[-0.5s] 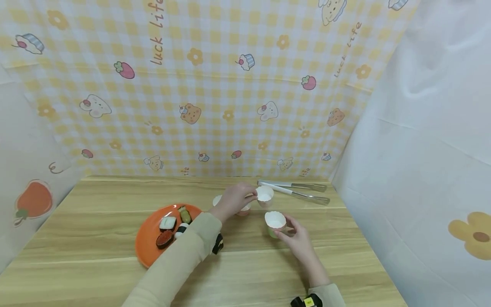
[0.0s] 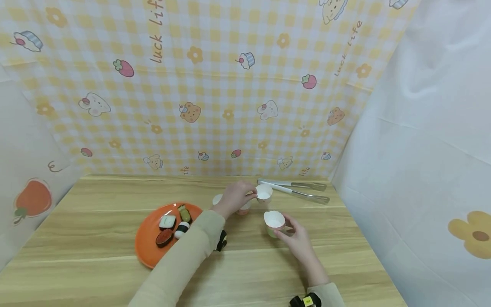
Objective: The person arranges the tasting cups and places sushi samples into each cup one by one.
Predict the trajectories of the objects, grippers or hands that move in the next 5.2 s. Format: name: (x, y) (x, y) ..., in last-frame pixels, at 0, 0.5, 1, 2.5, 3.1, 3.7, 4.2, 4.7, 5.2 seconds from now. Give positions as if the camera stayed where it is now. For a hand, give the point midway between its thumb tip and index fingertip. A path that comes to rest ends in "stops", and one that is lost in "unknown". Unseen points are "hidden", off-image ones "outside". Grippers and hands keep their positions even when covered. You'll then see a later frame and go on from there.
tan patterned paper cup: (264, 194) (265, 196) (263, 199) (263, 205) stops
left hand: (254, 197) (256, 199) (255, 201) (256, 205) (258, 203) (262, 202) (263, 205) (265, 209) (263, 216)

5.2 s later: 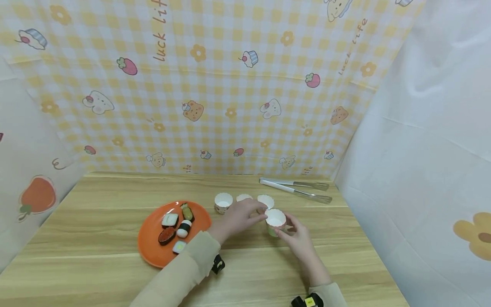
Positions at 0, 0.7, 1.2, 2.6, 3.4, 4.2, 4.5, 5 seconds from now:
pink paper cup: (275, 219) (273, 221) (270, 222) (263, 226) (260, 225) (250, 217) (245, 214) (237, 215)
green paper cup: (274, 231) (272, 233) (270, 234) (262, 236) (262, 237) (265, 231) stops
left hand: (265, 215) (262, 221) (258, 223) (252, 230) (248, 232) (239, 224) (234, 223) (227, 223)
right hand: (275, 223) (273, 225) (270, 225) (263, 229) stops

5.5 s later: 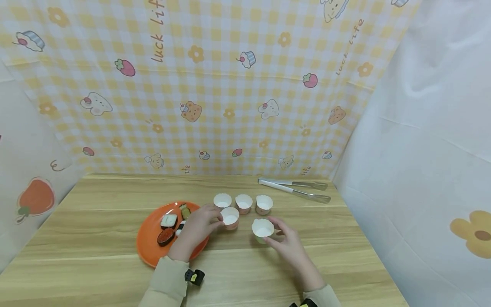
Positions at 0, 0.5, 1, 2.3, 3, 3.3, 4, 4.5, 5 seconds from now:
left hand: (221, 226) (217, 228) (216, 231) (219, 229) (222, 222) (225, 218) (235, 223) (242, 228) (247, 233)

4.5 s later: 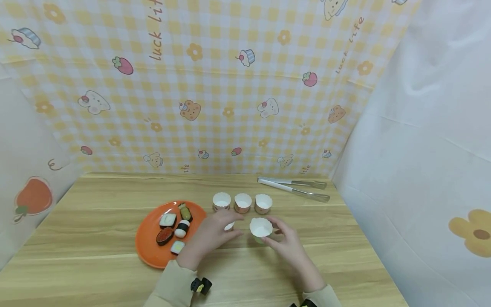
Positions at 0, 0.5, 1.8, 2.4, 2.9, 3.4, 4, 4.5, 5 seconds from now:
green paper cup: (261, 229) (260, 230) (258, 232) (258, 231) (255, 226) (253, 224) (250, 222) (248, 223) (246, 224)
left hand: (241, 228) (247, 233) (248, 240) (247, 239) (245, 234) (242, 231) stops
right hand: (261, 229) (260, 230) (259, 232) (258, 231) (260, 230) (261, 229) (264, 227) (266, 226) (273, 219)

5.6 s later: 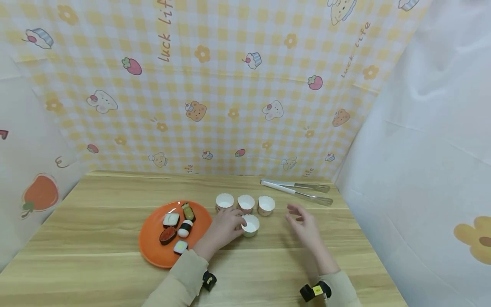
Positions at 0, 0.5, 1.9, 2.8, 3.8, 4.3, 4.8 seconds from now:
left hand: (242, 231) (241, 227) (191, 213) (137, 208) (133, 222) (138, 231) (140, 236)
right hand: (285, 211) (288, 203) (288, 192) (286, 189) (281, 186) (279, 185) (277, 184)

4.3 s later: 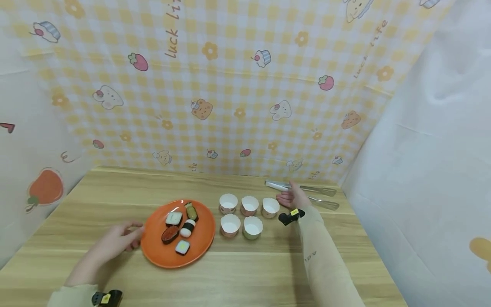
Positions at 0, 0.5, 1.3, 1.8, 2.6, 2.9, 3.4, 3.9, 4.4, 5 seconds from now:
metal tongs with white handles: (302, 194) (302, 194) (302, 194) (302, 192) (306, 189) (307, 191) (310, 192) (314, 193) stops
left hand: (140, 229) (142, 234) stops
right hand: (284, 187) (282, 186) (282, 188) (282, 190) (294, 187) (297, 189) unknown

